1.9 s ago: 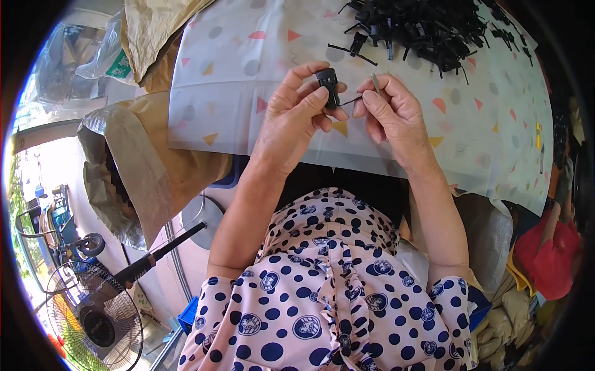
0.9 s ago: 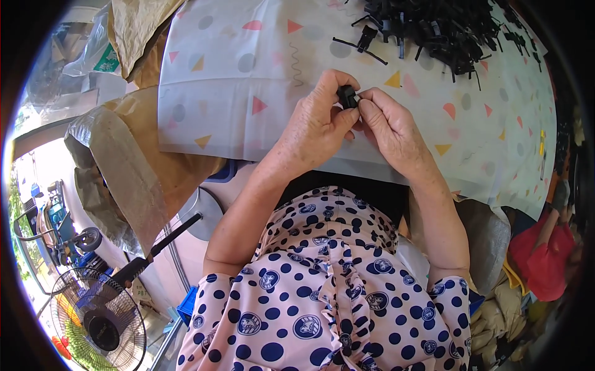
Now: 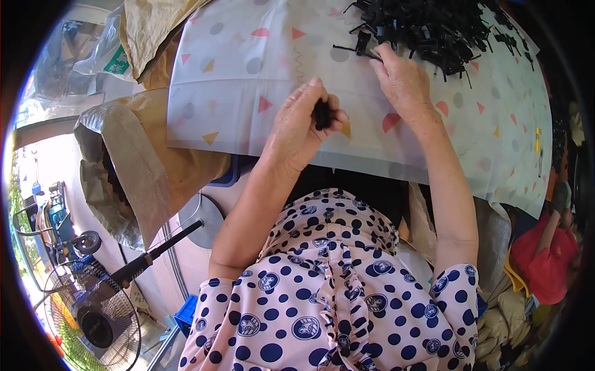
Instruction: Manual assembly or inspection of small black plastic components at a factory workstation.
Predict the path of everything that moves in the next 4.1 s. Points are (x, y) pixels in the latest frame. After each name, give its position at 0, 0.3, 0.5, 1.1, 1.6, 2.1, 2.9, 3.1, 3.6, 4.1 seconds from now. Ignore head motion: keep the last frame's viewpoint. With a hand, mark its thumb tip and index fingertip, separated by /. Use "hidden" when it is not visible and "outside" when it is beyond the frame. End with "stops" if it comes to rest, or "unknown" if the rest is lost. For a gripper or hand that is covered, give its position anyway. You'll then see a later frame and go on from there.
black plastic clip: (322, 114) (322, 130) (319, 133) hidden hidden (320, 126) hidden hidden hidden hidden
black plastic clip: (363, 43) (345, 76) (341, 93) (340, 91) (346, 87) (338, 83) (357, 86) (355, 84) (339, 84) hidden
small metal blade: (369, 88) (374, 85) (375, 102) (352, 95) (351, 85) (390, 86) (369, 89) (360, 86) (342, 84) hidden
left hand: (318, 82)/(324, 92) (336, 87)/(340, 77) (341, 94)/(343, 74) (351, 105)/(344, 83) (345, 98)/(346, 80) (331, 77)/(337, 49) (356, 98)/(359, 74) (352, 96)/(357, 71) (334, 93)/(342, 71) (89, 176)/(78, 163)
right hand: (371, 62)/(380, 51) (367, 91)/(364, 92) (367, 109)/(360, 111) (359, 96)/(354, 98) (354, 91)/(351, 95) (378, 93)/(365, 86) (376, 86)/(359, 85) (366, 83)/(350, 81) (344, 86)/(335, 77) (375, 45)/(388, 39)

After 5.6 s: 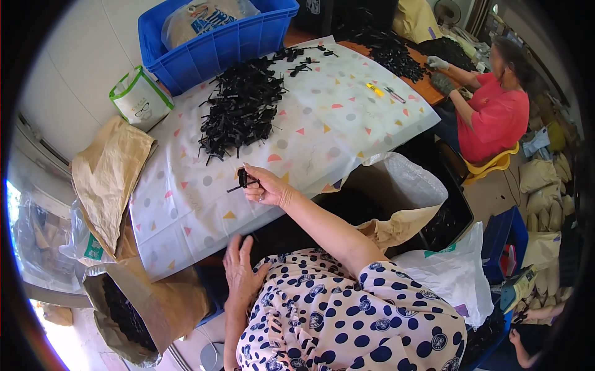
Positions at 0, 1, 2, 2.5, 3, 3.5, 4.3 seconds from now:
black plastic clip: (243, 177) (249, 249) (240, 259) (241, 260) (232, 256) (239, 261) (242, 261)
small metal blade: hidden hidden (244, 258) (243, 259) (241, 251) (245, 244) (246, 259)
left hand: (264, 264)/(251, 243) (258, 264)/(237, 245) (247, 264)/(237, 251) (246, 265)/(237, 252) (239, 261)/(227, 249) (237, 265)/(232, 248) (250, 264)/(241, 254)
right hand: (247, 164)/(244, 175) (242, 239)/(248, 242) (243, 257)/(241, 256) (245, 261)/(238, 256) (243, 255)/(235, 251) (244, 251)/(241, 251) (248, 260)/(252, 263)

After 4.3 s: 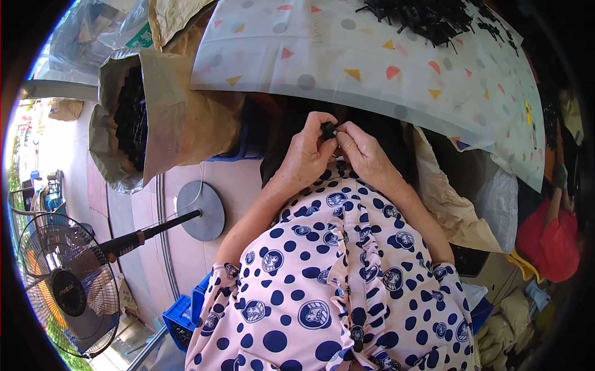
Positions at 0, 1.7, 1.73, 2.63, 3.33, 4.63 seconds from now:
black plastic clip: (327, 131) hidden hidden (318, 166) hidden hidden
black plastic clip: hidden (379, 38) (379, 38) (346, 132) (334, 132) (343, 136)
small metal blade: (336, 133) hidden hidden hidden hidden (358, 120)
left hand: (334, 141)/(332, 123) (331, 142)/(335, 141) (331, 139)/(334, 140) (340, 132)/(353, 116) (338, 140)/(335, 122) (349, 146)/(356, 124)
right hand: (339, 136)/(336, 141) (383, 44)/(392, 36) (382, 45)/(391, 36) (364, 128)/(354, 103) (344, 134)/(339, 133) (346, 130)/(338, 124)

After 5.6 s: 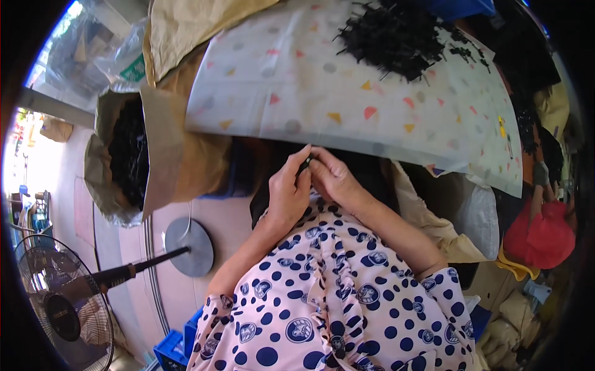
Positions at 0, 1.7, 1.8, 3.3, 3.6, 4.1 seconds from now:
black plastic clip: (304, 165) (310, 156) (308, 153) (273, 138) (252, 107) (242, 94)
small metal blade: hidden (314, 151) (313, 148) hidden hidden (263, 93)
left hand: (304, 169)/(309, 148) (309, 167)/(307, 146) (308, 166)/(305, 144) (279, 148)/(272, 133) (256, 112)/(248, 100) (237, 90)/(240, 81)
right hand: (309, 162)/(299, 155) (307, 155)/(313, 161) (308, 154)/(313, 160) (286, 139)/(283, 145) (261, 109)/(255, 113) (269, 84)/(268, 87)

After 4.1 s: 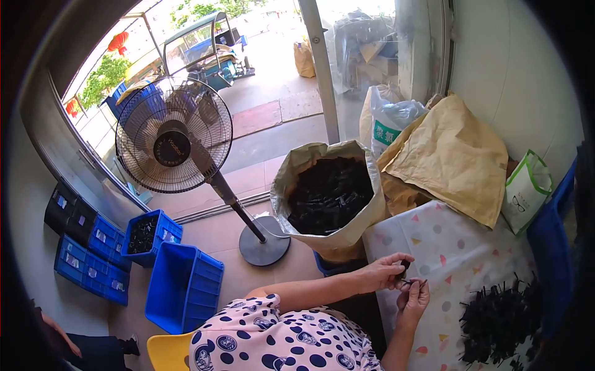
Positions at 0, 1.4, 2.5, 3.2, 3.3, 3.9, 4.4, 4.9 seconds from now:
black plastic clip: (403, 269) (392, 305) (371, 312) hidden hidden hidden hidden hidden
small metal blade: (409, 281) (406, 307) (375, 312) outside outside hidden hidden hidden
left hand: (404, 265)/(412, 261) (386, 309)/(403, 302) (367, 312)/(381, 309) (412, 266)/(425, 259) (441, 272)/(453, 267) (477, 260)/(475, 261) stops
right hand: (417, 281)/(414, 281) (401, 307)/(398, 305) (373, 314)/(377, 306) outside outside unknown

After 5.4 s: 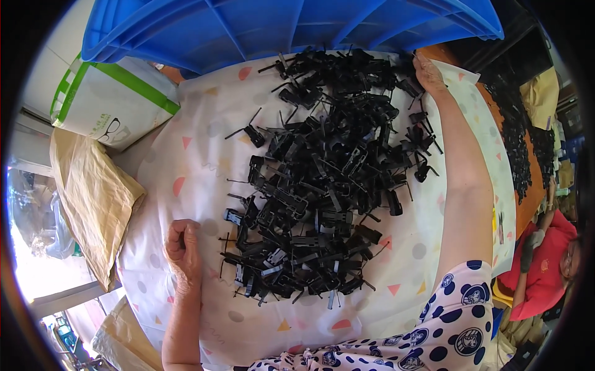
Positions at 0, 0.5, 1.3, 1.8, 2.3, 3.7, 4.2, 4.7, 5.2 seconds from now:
pile of black plastic clips: (318, 185) (304, 191) (288, 227) (289, 216) (282, 226) (278, 265) (279, 294) (261, 315) (281, 271)
left hand: (189, 226)/(195, 228) (182, 226)/(186, 228) (194, 127)/(200, 120) (272, 50)/(272, 61) (265, 61)/(276, 71) (265, 306)/(216, 290) (266, 339)/(231, 331) (288, 364)/(278, 361) (284, 359)/(281, 352)
right hand: (411, 59)/(410, 54) (353, 114)/(345, 104) (348, 47)/(347, 48) (315, 58)/(319, 55) (309, 63)/(291, 64) (366, 193)/(342, 180) (246, 273)/(244, 253) (245, 309)/(238, 295) (222, 288)/(217, 278)

